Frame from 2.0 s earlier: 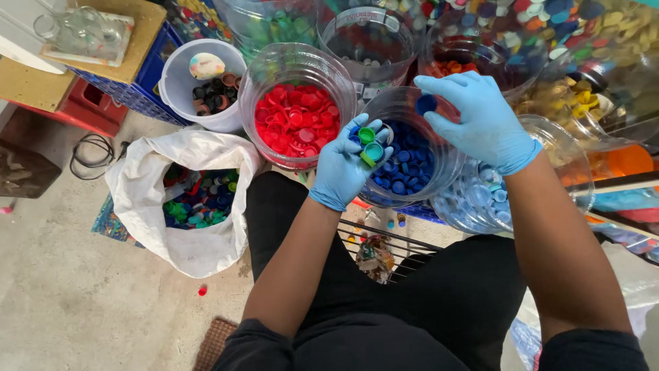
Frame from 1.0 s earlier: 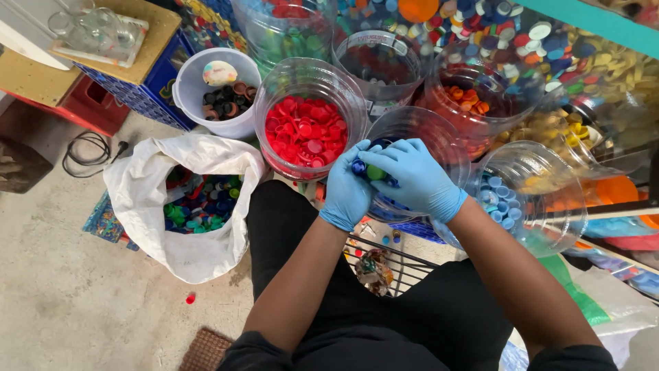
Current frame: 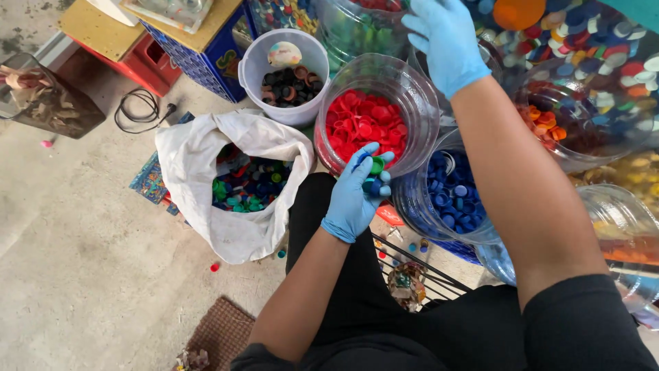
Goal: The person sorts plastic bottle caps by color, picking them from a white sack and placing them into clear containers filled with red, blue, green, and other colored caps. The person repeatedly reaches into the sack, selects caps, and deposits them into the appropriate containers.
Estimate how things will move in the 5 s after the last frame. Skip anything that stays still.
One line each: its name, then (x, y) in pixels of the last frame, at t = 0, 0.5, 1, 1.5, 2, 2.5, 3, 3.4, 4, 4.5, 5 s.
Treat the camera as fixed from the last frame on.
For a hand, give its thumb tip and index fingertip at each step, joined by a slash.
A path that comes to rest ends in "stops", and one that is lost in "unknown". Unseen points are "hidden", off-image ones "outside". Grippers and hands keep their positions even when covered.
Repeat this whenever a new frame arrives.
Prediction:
green bottle cap: (377, 165) (413, 181) (471, 181) (463, 194) (463, 194) (497, 198) (541, 204) (533, 234) (516, 273) (499, 285) (492, 291)
handful of blue and teal caps: (372, 184) (411, 204) (431, 213) (437, 216) (440, 217) (451, 202) (454, 200) (456, 197) (458, 201) (463, 194) (461, 195)
left hand: (370, 158)/(378, 145) (417, 169)/(421, 159) (441, 186)/(452, 181) (459, 189)/(462, 180) (459, 191)/(468, 183) (471, 188)/(470, 181) (482, 168)/(487, 176) (476, 179)/(491, 177) (483, 193)/(498, 182) (485, 180)/(499, 173) (486, 181)/(499, 176)
right hand: outside (422, 200)/(417, 167) (482, 199)/(491, 167) (519, 211)/(529, 179) (460, 191)/(462, 182) (451, 186)/(449, 182) (536, 211)/(528, 191) (527, 238)/(518, 214) (513, 277)/(503, 254) (497, 289)/(487, 266) (492, 296)/(478, 273)

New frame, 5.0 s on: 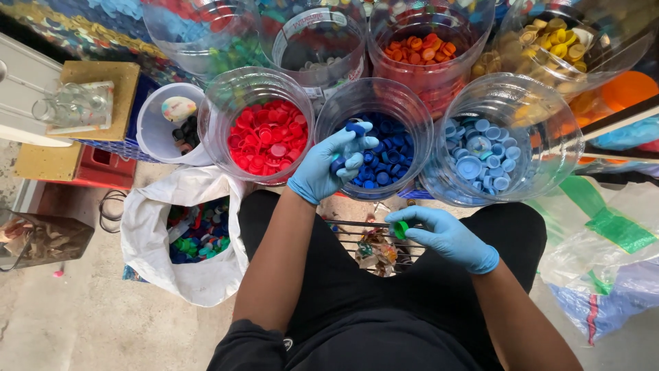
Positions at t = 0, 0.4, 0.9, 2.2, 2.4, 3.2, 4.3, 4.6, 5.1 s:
green bottle cap: (399, 229) (402, 231) (404, 233) (430, 227) (434, 213) (392, 208) hidden hidden hidden
handful of blue and teal caps: (344, 157) (353, 156) (358, 152) (373, 164) (404, 200) (382, 211) hidden hidden hidden
left hand: (354, 135)/(369, 123) (361, 132)/(375, 132) (359, 160)/(371, 125) (376, 156)/(367, 129) (413, 193)/(403, 167) (390, 224)/(389, 196) unknown
right hand: (400, 233)/(385, 218) (403, 236)/(389, 220) (405, 236)/(390, 221) (432, 233)/(427, 204) (435, 223)/(436, 200) (383, 216)/(387, 194) (391, 235)/(379, 224) (388, 271)/(368, 237) (375, 274)/(378, 262)

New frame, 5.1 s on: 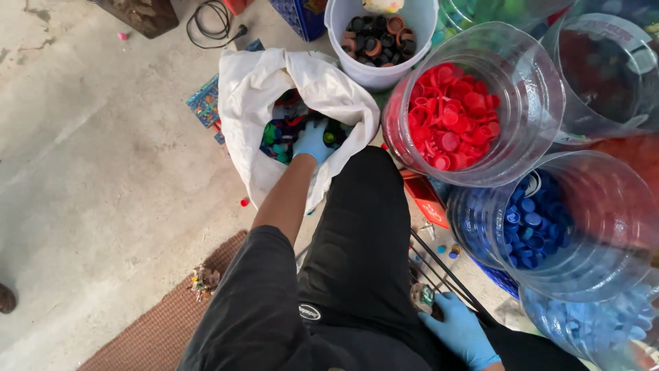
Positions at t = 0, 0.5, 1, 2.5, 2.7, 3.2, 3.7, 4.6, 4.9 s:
handful of mixed caps: hidden hidden hidden (297, 148) (293, 144) (327, 174) (459, 285) (473, 234) (515, 253)
dark blue bottle cap: hidden hidden hidden hidden hidden (319, 156) (448, 271) (474, 233) (546, 239)
yellow bottle cap: hidden hidden hidden hidden hidden (324, 153) (456, 269) (469, 220) (488, 231)
left hand: (332, 147)/(326, 121) (343, 141)/(327, 123) (335, 150)/(333, 142) (305, 138)/(303, 130) (299, 133)/(300, 124) (343, 163)/(342, 153) (467, 296)/(465, 283) (478, 237)/(484, 232) (508, 253)/(528, 251)
right hand: (419, 312)/(423, 299) (437, 300)/(444, 286) (448, 293)/(454, 269) (473, 326)/(475, 302) (473, 330)/(475, 306) (460, 319)/(464, 294) (465, 302)/(487, 287) (486, 246)/(498, 244) (520, 257)/(534, 263)

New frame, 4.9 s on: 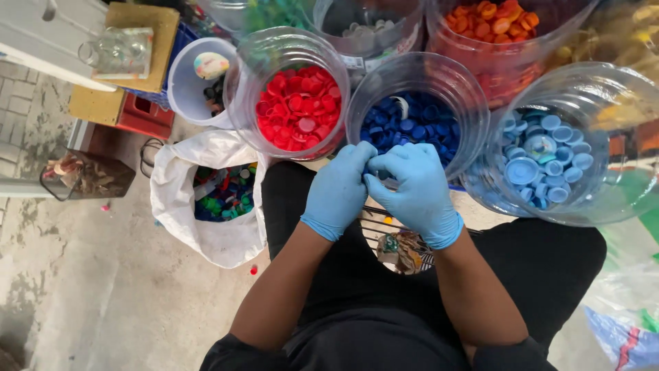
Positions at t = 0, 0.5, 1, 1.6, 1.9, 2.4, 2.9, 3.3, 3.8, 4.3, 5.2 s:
handful of mixed caps: (369, 171) hidden hidden (395, 141) (400, 136) (406, 129) (402, 134) (399, 135) (393, 136) (390, 132) (400, 132)
dark blue bottle cap: (362, 147) (449, 83) hidden hidden hidden hidden hidden hidden hidden hidden hidden
yellow bottle cap: (341, 169) (371, 165) (397, 171) hidden hidden hidden hidden hidden hidden hidden hidden
left hand: (366, 174)/(374, 163) (392, 170)/(390, 158) (396, 175)/(407, 151) (417, 144)/(419, 133) (419, 138)/(421, 125) (413, 133)/(419, 112) (417, 138)/(422, 117) (409, 137)/(417, 121) (402, 139)/(408, 132) (401, 136)/(399, 131) (398, 148)/(400, 88)
right hand: (360, 173)/(371, 170) (431, 151)/(454, 102) (394, 175)/(403, 135) outside (432, 160)/(427, 129) (409, 152)/(409, 112) (411, 144)/(412, 126) (418, 143)/(420, 123) (422, 135)/(434, 112) (407, 146)/(415, 113) (393, 145)/(401, 123)

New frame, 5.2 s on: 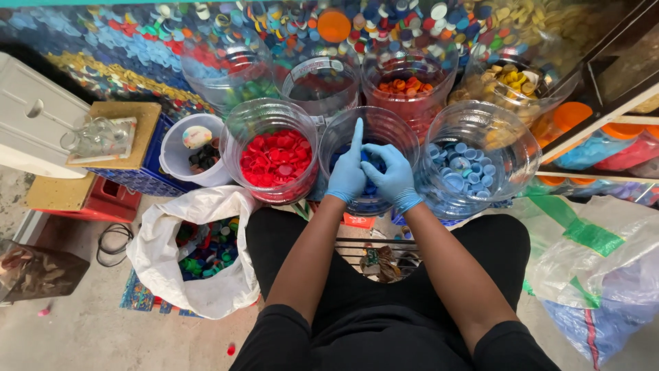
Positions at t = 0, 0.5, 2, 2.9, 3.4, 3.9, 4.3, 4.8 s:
left hand: (364, 165)/(357, 122) (373, 164)/(372, 133) (378, 161)/(374, 149) (372, 160)/(366, 144) stops
right hand: (360, 163)/(362, 145) (375, 154)/(373, 139) (369, 158)/(373, 147) (376, 158)/(380, 160) (372, 161)/(377, 153) (373, 162)/(374, 143) (373, 161)/(373, 143) (371, 161)/(378, 152)

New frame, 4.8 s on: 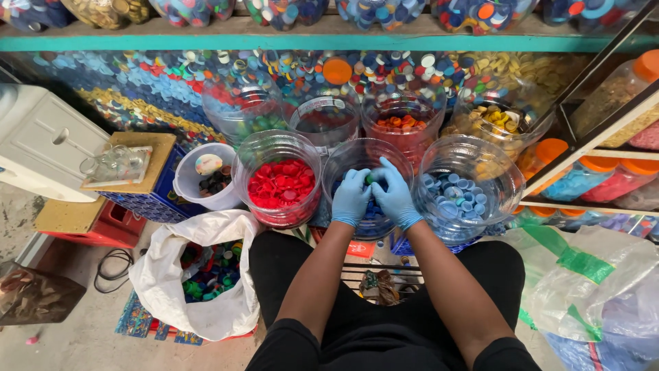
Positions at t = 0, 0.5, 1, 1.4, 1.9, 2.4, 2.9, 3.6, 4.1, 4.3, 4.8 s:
handful of mixed caps: (366, 182) (367, 182) (368, 181) (368, 186) (362, 181) (364, 185) (364, 183) (333, 182) (347, 166) stops
green bottle cap: (368, 179) (375, 181) (378, 175) (380, 178) (379, 167) (390, 171) (387, 166) (355, 190) hidden hidden hidden
left hand: (370, 185)/(369, 171) (371, 187)/(375, 174) (375, 187)/(377, 173) (378, 186)/(377, 175) (370, 185)/(366, 165) (373, 186)/(369, 165) (373, 185)/(369, 163) (338, 166)/(335, 155) (354, 159)/(352, 155) (357, 160)/(352, 162) (357, 163)/(351, 168)
right hand: (372, 185)/(378, 178) (367, 185)/(368, 173) (375, 178)/(370, 168) (378, 179)/(373, 165) (373, 174)/(379, 157) (383, 179)/(388, 164) (380, 172)/(384, 154) (384, 164)/(399, 137) (359, 208)/(364, 205) (359, 214)/(363, 208) (370, 223)/(367, 222)

